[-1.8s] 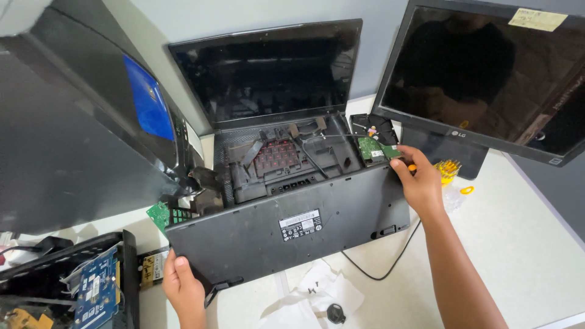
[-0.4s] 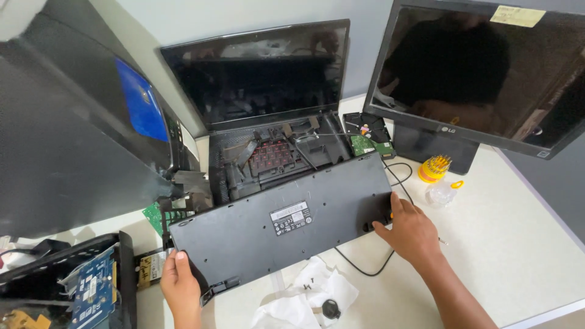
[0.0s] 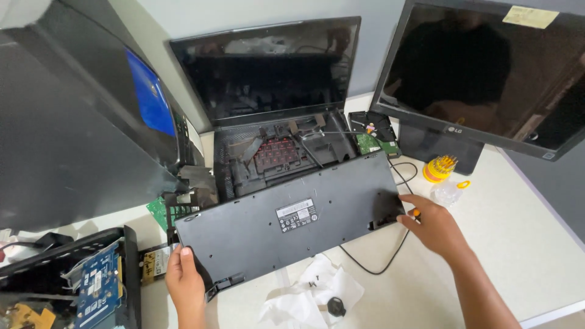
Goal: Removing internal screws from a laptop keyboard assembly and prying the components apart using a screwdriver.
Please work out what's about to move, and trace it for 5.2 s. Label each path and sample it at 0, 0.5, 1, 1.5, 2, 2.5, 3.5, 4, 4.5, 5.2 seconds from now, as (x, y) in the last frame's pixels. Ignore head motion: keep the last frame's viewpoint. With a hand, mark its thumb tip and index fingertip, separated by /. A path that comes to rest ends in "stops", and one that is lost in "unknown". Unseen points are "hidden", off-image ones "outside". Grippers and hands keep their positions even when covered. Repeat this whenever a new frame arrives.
black wired keyboard: (292, 222) (293, 223) (299, 224) (300, 215) (307, 214) (312, 216) (323, 187) (319, 190) (324, 193) (318, 189)
orange and black screwdriver: (416, 213) (391, 236) (424, 220) (438, 196) (438, 199) (447, 187) hidden hidden (286, 281) (286, 281)
left hand: (184, 251)/(183, 246) (186, 251)/(182, 245) (189, 255)/(178, 241) (202, 289)/(185, 249) (200, 269)/(213, 259) (209, 278)/(224, 268) (207, 227)/(213, 236) (207, 229)/(215, 238) stops
right hand: (401, 217)/(400, 198) (373, 238)/(381, 224) (414, 215)/(414, 216) (425, 186)/(426, 194) (431, 189)/(428, 197) (439, 175)/(442, 184) (288, 248)/(281, 242) (276, 228)/(254, 234) (255, 244)/(259, 241) (233, 255)/(219, 256)

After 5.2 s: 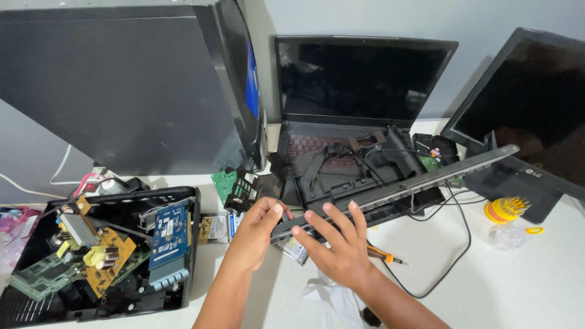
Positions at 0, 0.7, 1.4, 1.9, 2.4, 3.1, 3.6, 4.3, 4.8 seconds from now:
black wired keyboard: (395, 193) (399, 201) (391, 188) (391, 191) (394, 190) (404, 196) (403, 200) (391, 218) (393, 219)
left hand: (279, 205)/(285, 217) (282, 210)/(287, 222) (276, 237)/(288, 204) (277, 247)/(287, 206) (278, 249)/(284, 213) (279, 254)/(290, 240) (270, 240)/(281, 229) (248, 215)/(259, 208) (407, 220)/(433, 200)
right hand: (303, 233)/(294, 230) (284, 246)/(295, 242) (294, 232)/(305, 227) (297, 237)/(307, 235) (296, 251)/(308, 241) (330, 246)/(329, 232) (333, 247)/(328, 232) (392, 226)/(413, 214) (403, 218)/(413, 214)

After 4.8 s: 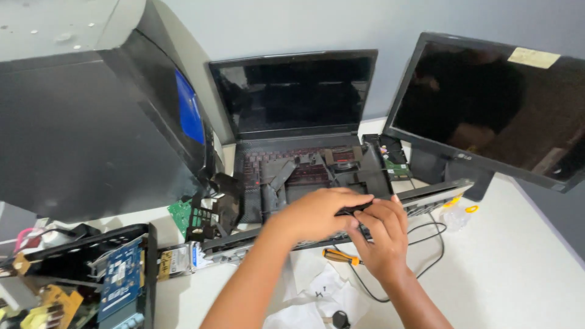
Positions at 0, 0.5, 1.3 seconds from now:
left hand: (351, 222)/(373, 197) (351, 210)/(335, 213) (348, 215)/(337, 210)
right hand: (350, 220)/(357, 215) (336, 229)/(359, 218) (383, 235)/(383, 217)

